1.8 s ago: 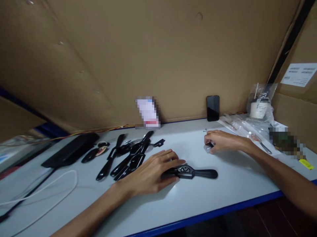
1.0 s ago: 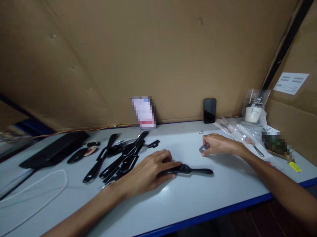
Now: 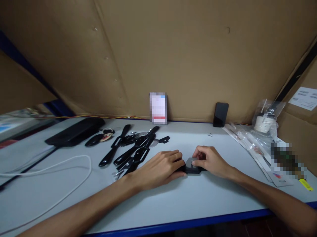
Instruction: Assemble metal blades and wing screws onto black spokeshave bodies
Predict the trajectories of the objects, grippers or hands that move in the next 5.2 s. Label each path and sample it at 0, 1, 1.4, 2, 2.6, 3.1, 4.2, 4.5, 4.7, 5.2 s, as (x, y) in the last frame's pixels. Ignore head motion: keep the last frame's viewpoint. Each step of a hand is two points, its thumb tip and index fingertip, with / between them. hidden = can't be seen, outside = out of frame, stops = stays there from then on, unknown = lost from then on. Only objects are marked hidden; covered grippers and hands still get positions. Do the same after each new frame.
small black cap plate: (164, 140) (164, 140) (164, 140) (167, 142) (187, 154) (190, 168) (190, 168) (190, 168) (190, 168) hidden
silver wing screw: (210, 135) (210, 135) (210, 135) (210, 135) (210, 135) hidden (195, 160) (191, 163) (189, 162) (188, 161)
left hand: (187, 173)/(181, 169) (188, 174)/(185, 169) (168, 141)/(170, 139) (167, 140)/(165, 143) (188, 156)/(181, 160) (178, 148)/(178, 149) (185, 177)/(191, 160) (187, 178)/(192, 164) (188, 177)/(191, 164) (190, 176)/(187, 166)
right hand: (193, 165)/(195, 162) (193, 161)/(193, 164) (199, 148)/(199, 154) (198, 148)/(198, 154) (191, 154)/(194, 159) (199, 149)/(200, 150) (195, 160)/(196, 164) (192, 163)/(193, 167) (192, 162)/(192, 167) (190, 161)/(191, 168)

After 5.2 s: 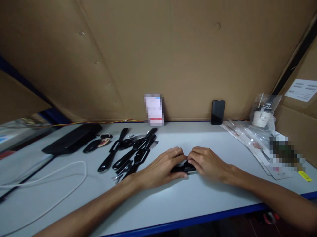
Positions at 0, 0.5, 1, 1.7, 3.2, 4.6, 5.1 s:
black spokeshave body: (188, 169) (189, 169) (192, 172) (194, 171) (193, 171) stops
silver wing screw: (187, 160) (189, 161) (190, 163) (192, 165) (193, 165) (194, 165) (193, 163)
left hand: (189, 175)/(187, 166) (191, 176)/(185, 167) (190, 177)/(186, 167) (190, 177)/(185, 167) (190, 177)/(183, 168) (186, 174)/(191, 166) (183, 171)/(186, 166)
right hand: (189, 160)/(190, 167) (188, 162)/(190, 169) (192, 165)/(191, 167) (193, 169)/(189, 165) (190, 161)/(194, 166) (207, 171)/(208, 172) (206, 169)/(199, 166)

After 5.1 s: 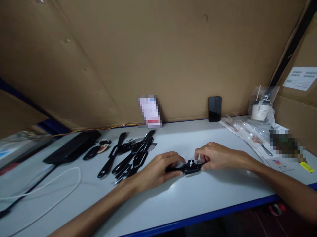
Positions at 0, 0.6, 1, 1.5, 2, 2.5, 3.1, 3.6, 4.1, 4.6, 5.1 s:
right hand: (205, 167)/(198, 165) (205, 167)/(201, 168) (205, 168)/(200, 168) (205, 168)/(201, 168) (204, 168)/(199, 169) (204, 168)/(197, 164) (203, 166)/(194, 166) (203, 165)/(191, 168) (204, 165)/(194, 166) (201, 164)/(186, 161) (204, 164)/(193, 165)

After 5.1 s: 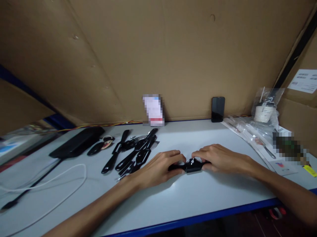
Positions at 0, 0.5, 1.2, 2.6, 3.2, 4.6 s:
black spokeshave body: (194, 167) (208, 138) (215, 139) (186, 129) stops
silver wing screw: (193, 161) (207, 135) (215, 137) (186, 127) stops
black spokeshave body: (143, 157) (141, 157) (173, 168) (180, 172) (181, 169) (183, 169)
small black cap plate: hidden hidden (126, 168) (126, 168) (126, 168) (166, 145)
left hand: (184, 170)/(185, 165) (148, 136)/(145, 141) (187, 170)/(194, 162) (147, 181)/(152, 161) (150, 149)/(151, 135) (164, 145)/(169, 145)
right hand: (206, 164)/(196, 165) (220, 138)/(209, 134) (221, 150)/(217, 151) (191, 199)/(183, 165) (187, 185)/(182, 155) (188, 176)/(181, 161)

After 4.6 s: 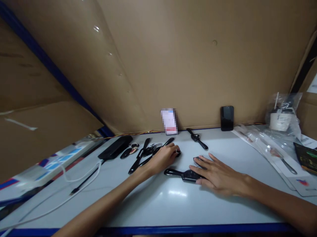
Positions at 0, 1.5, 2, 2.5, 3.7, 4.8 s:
black spokeshave body: (191, 176) (197, 174) (201, 171) stops
slotted metal blade: hidden (206, 158) (206, 157) (207, 162) (201, 163) (201, 167)
small black cap plate: (177, 153) (194, 154) stops
left hand: (176, 152)/(181, 152) (191, 178)/(190, 175) (196, 175)/(201, 170) (195, 176)/(201, 171) (199, 174)/(195, 171) (191, 151)/(190, 149)
right hand: (196, 184)/(190, 169) (207, 160)/(208, 155) (209, 160)/(208, 158) (210, 165)/(205, 159) (203, 162)/(206, 158) (207, 155)/(204, 157)

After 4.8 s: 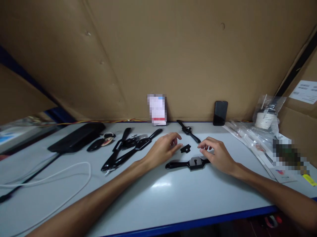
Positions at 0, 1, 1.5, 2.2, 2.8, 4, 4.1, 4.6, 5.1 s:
small black cap plate: (186, 149) (193, 150) (197, 162) stops
silver wing screw: hidden hidden hidden (210, 140) (210, 141) (206, 145) (205, 147) (202, 149) (197, 155)
left hand: (183, 145)/(182, 142) (197, 156)/(187, 155) (187, 148)/(189, 148) (180, 145)/(183, 144) (180, 145)/(183, 146) (176, 147)/(182, 147) (176, 147)/(183, 147) (190, 161)/(193, 154) (192, 166)/(192, 162)
right hand: (201, 149)/(198, 151) (197, 149)/(199, 151) (200, 150)/(199, 151) (211, 143)/(206, 139) (212, 142)/(209, 144) (207, 146)/(200, 146) (207, 146)/(200, 146) (203, 149)/(196, 150) (200, 153)/(193, 156)

